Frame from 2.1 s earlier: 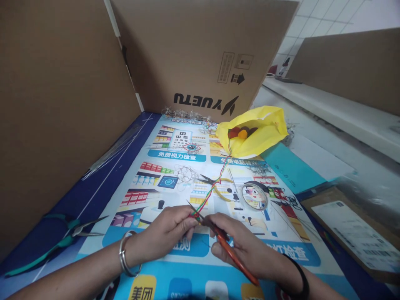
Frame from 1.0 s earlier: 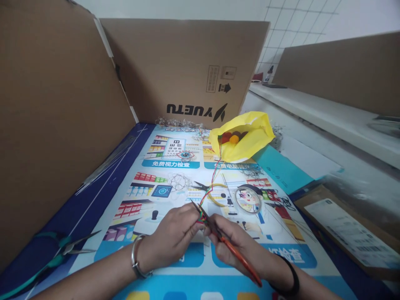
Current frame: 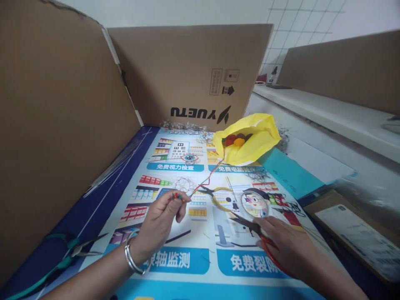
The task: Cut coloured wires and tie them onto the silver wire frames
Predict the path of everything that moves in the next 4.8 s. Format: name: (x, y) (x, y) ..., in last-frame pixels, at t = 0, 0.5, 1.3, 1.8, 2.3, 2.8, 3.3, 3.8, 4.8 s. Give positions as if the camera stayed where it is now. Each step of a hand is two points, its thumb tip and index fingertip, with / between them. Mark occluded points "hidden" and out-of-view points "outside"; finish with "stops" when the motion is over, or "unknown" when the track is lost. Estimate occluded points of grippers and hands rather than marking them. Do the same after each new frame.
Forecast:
red-handled scissors: (261, 236) (270, 249) (266, 236) (266, 236) (266, 236) (262, 235) (260, 241) (242, 254) (233, 244)
bundle of short coloured wires: (179, 197) (194, 203) (213, 227) (221, 241) (218, 245) (206, 235) (204, 224) (202, 217) (206, 221)
long twisted strand of coloured wires: (208, 178) (218, 178) (226, 181) (229, 201) (225, 192) (221, 191) (219, 188) stops
left hand: (180, 197)/(187, 201) (194, 202)/(199, 182) (215, 226)/(229, 198) (219, 238)/(220, 272) (219, 230)/(224, 246) (210, 226)/(208, 241) (207, 221)/(210, 235) (209, 218)/(210, 230) (210, 224)/(208, 238)
right hand: (265, 236)/(255, 224) (250, 225)/(243, 225) (216, 229)/(214, 231) (231, 291)/(221, 269) (242, 289)/(225, 268) (280, 244)/(259, 224) (267, 245)/(264, 245) (233, 259)/(231, 251) (219, 251)/(224, 253)

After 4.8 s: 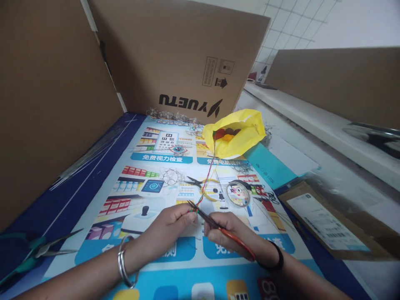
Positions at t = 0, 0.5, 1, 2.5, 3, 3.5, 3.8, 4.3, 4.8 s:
red-handled scissors: (222, 231) (223, 232) (227, 230) (263, 233) (253, 224) stops
bundle of short coloured wires: (194, 211) (198, 211) (198, 203) (164, 221) (155, 220) (158, 214) (160, 213) (152, 202) (168, 223)
long twisted strand of coloured wires: (207, 179) (209, 175) (208, 173) (202, 178) (202, 178) (202, 178) (202, 178) (205, 166) (211, 167)
left hand: (199, 213)/(196, 227) (200, 211)/(207, 219) (201, 206)/(197, 221) (163, 202)/(176, 211) (165, 214)/(169, 218) (167, 212)/(168, 220) (167, 212)/(168, 221) (160, 206)/(163, 202) (164, 233)/(169, 198)
right hand: (207, 238)/(210, 239) (217, 232)/(207, 239) (217, 225)/(214, 238) (258, 224)/(252, 218) (214, 186)/(211, 186) (219, 168)/(209, 161) (217, 169)/(214, 168) (224, 167)/(221, 167) (160, 236)/(163, 212)

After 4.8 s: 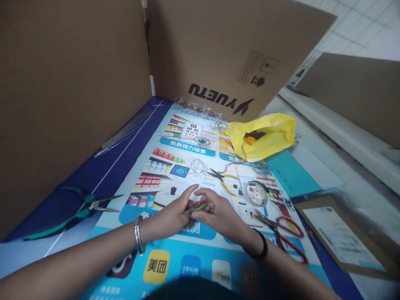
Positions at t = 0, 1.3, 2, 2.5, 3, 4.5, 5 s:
bundle of short coloured wires: (198, 206) (205, 215) (199, 205) hidden hidden (213, 192) (212, 195)
yellow bag of coloured wire balls: (261, 137) (261, 137) (261, 137) (261, 130) (266, 126) (269, 130) (269, 130)
left hand: (196, 214)/(198, 185) (205, 216)/(204, 216) (195, 205)/(193, 207) unknown
right hand: (192, 215)/(194, 196) (209, 210)/(206, 212) (231, 179)/(223, 172) (241, 143)/(240, 140) (247, 136)/(243, 132) (230, 192)/(228, 194) (217, 203)/(217, 200)

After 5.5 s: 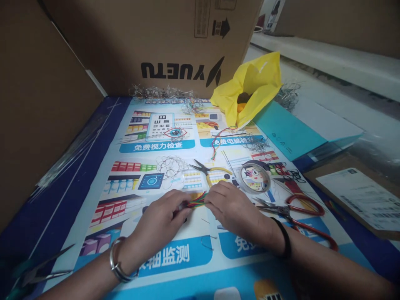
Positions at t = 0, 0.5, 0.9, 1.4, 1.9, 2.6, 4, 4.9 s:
short red wire piece: hidden hidden hidden hidden hidden hidden (201, 124) (187, 128)
left hand: (187, 209)/(196, 198) (187, 205)/(193, 208) (185, 206)/(189, 212) (190, 212)/(190, 212) (190, 203)/(199, 205) (195, 214)/(200, 197) (146, 125)/(149, 127) (169, 131)/(170, 134)
right hand: (208, 203)/(207, 205) (207, 205)/(208, 208) (206, 193)/(204, 197) (204, 196)/(203, 200) (203, 198)/(202, 203) (207, 199)/(204, 204) (199, 130)/(202, 136) (184, 131)/(189, 132)

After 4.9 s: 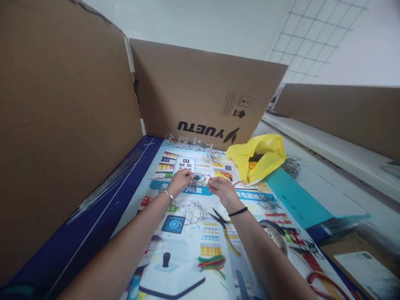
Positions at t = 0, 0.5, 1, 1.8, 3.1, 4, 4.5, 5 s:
silver wire frame: (198, 178) (199, 178) (202, 180) (207, 199) (216, 249) (215, 249) (214, 246) (212, 241)
short red wire piece: (211, 178) (213, 178) (220, 186) (240, 208) (228, 250) (225, 253) (226, 252) (226, 242)
left hand: (195, 177)/(195, 179) (194, 177)/(193, 175) (196, 179)/(196, 179) (204, 189)/(203, 187) (207, 256)/(215, 258) (202, 253)/(208, 258) (200, 252)/(207, 256) (200, 248)/(207, 249)
right hand: (208, 180)/(212, 181) (212, 181)/(215, 182) (217, 182)/(220, 182) (251, 218)/(250, 215) (240, 252)/(241, 249) (238, 255)/(237, 251) (238, 254)/(238, 250) (236, 244)/(235, 242)

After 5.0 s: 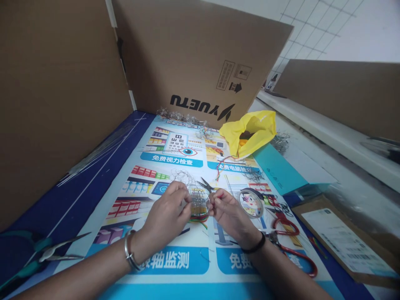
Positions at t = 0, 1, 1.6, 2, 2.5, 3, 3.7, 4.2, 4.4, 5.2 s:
silver wire frame: (198, 203) (197, 203) (199, 201) (197, 202) (196, 202) (197, 203) (193, 195) (193, 197) (196, 196) (192, 198)
short red wire piece: (209, 199) (211, 196) (213, 195) (210, 198) (211, 207) (212, 202) (212, 195) (212, 194) (206, 195) (200, 194)
left hand: (185, 204)/(191, 204) (186, 200)/(189, 202) (187, 201)/(191, 198) (185, 202)/(188, 200) (189, 200)/(185, 200) (188, 197)/(185, 197) (185, 192)/(182, 193) (185, 197)/(184, 197) (183, 199)/(185, 199) (178, 199)/(184, 200)
right hand: (217, 200)/(218, 199) (214, 197)/(216, 197) (217, 197)/(217, 196) (210, 198)/(211, 200) (212, 208)/(211, 208) (213, 203)/(211, 203) (214, 198)/(212, 198) (214, 196)/(213, 195) (206, 196)/(207, 197) (203, 192)/(205, 193)

